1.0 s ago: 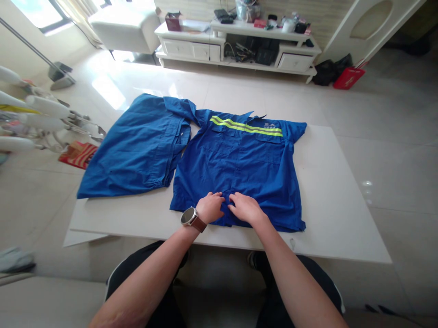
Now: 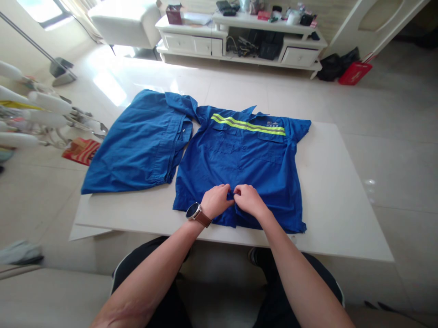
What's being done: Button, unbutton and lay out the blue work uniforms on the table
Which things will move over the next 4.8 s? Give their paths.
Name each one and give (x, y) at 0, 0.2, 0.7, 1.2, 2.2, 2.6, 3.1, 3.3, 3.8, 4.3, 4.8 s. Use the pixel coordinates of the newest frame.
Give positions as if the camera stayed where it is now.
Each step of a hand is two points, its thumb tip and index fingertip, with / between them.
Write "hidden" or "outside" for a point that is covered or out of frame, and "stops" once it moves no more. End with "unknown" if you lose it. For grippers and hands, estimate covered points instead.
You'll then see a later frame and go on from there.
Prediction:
blue work jacket with yellow reflective stripe: (242, 162) (241, 164) (241, 163) (241, 163) (241, 163) (241, 162) (240, 162) (240, 162) (240, 163) (237, 170) (237, 171)
left hand: (232, 199)/(230, 195) (231, 196)/(230, 195) (231, 190)/(232, 185) (231, 186)/(233, 188) (231, 188)/(233, 192) (234, 190)/(236, 189) (215, 208)/(223, 200) (215, 203)/(223, 202) (219, 214)/(215, 213) (225, 206)/(232, 196) (223, 220)/(234, 191)
right hand: (238, 196)/(233, 198) (236, 195)/(234, 199) (237, 187)/(234, 187) (236, 186)/(234, 187) (238, 185)/(234, 185) (246, 182)/(242, 180) (235, 196)/(233, 197) (235, 199)/(233, 197) (243, 204)/(235, 203) (230, 204)/(229, 198) (241, 219)/(232, 202)

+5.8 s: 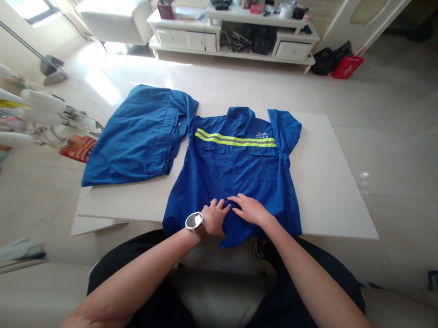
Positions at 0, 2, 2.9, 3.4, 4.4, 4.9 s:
right hand: (235, 208)/(229, 198) (239, 211)/(234, 211) (238, 185)/(235, 179) (237, 186)/(233, 184) (239, 185)/(236, 185) (247, 181)/(241, 181)

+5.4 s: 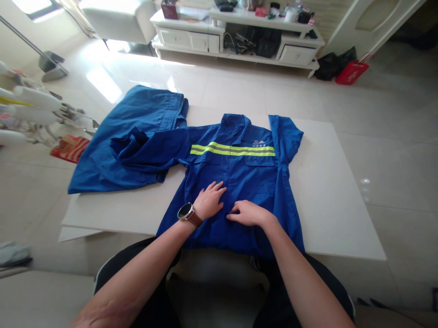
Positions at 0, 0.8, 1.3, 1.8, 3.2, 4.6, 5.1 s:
blue work jacket with yellow reflective stripe: (231, 180) (231, 182) (231, 181) (230, 184) (228, 189) (229, 190) (229, 200)
left hand: (221, 202)/(228, 188) (224, 212)/(233, 197) (222, 212)/(232, 198) (224, 212)/(231, 202) (232, 192)/(231, 189) (228, 202)/(229, 188) (227, 199)/(226, 195)
right hand: (227, 217)/(230, 221) (238, 205)/(234, 205) (237, 216)/(228, 216) (239, 202)/(229, 190) (238, 190)/(233, 191) (239, 192)/(238, 188) (235, 196)/(233, 190)

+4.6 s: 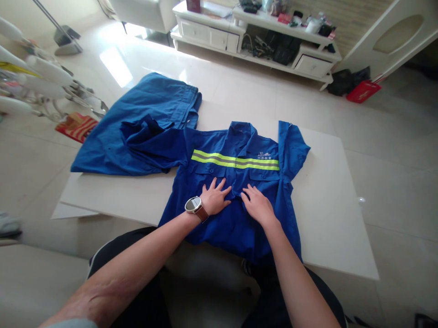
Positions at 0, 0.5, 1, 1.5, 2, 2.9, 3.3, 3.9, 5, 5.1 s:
blue work jacket with yellow reflective stripe: (233, 190) (232, 200) (233, 200) (231, 202) stops
left hand: (230, 202)/(233, 188) (230, 198)/(229, 195) (234, 195)/(231, 191) (238, 195)/(234, 187) (232, 190)/(236, 191) (232, 191)/(236, 196) (231, 191)/(236, 190) (231, 191)/(237, 192) (232, 198)/(234, 193) (228, 202)/(234, 194)
right hand: (243, 193)/(242, 189) (238, 197)/(236, 191) (240, 193)/(236, 192) (238, 189)/(240, 187) (240, 191)/(237, 193) (242, 189)/(239, 191) (239, 190)/(238, 191) (242, 191)/(238, 192) (273, 183)/(273, 190) (266, 182)/(266, 188)

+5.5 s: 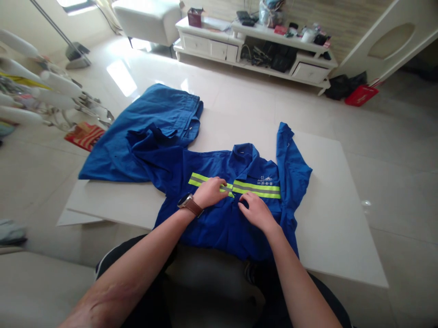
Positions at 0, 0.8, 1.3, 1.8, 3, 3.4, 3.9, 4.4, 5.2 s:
blue work jacket with yellow reflective stripe: (231, 209) (234, 203) (232, 204) (227, 203) stops
left hand: (226, 191)/(226, 186) (215, 186)/(222, 172) (231, 201)/(237, 197) (141, 144)/(124, 140) (221, 215)/(233, 193) stops
right hand: (241, 203)/(240, 203) (250, 202)/(251, 195) (250, 204)/(251, 197) (250, 204)/(251, 195) (273, 193)/(272, 191) (264, 199)/(265, 191) (261, 204)/(259, 208) (258, 195)/(263, 190) (260, 194)/(263, 194)

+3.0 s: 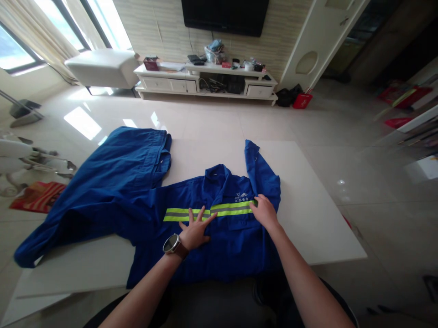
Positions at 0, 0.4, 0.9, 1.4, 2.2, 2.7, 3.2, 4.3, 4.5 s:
left hand: (208, 240)/(216, 213) (207, 240)/(217, 213) (207, 238)/(217, 213) (206, 238)/(216, 213) (207, 238)/(216, 213) (206, 231)/(214, 211) (209, 213)/(213, 208) (213, 220)/(219, 215) (213, 220)/(217, 216)
right hand: (251, 202)/(251, 201) (245, 210)/(245, 202) (242, 216)/(242, 221) (239, 208)/(243, 202) (241, 206)/(245, 206) (226, 221)/(224, 224) (229, 214)/(230, 214) (231, 210)/(232, 204) (232, 209)/(231, 201)

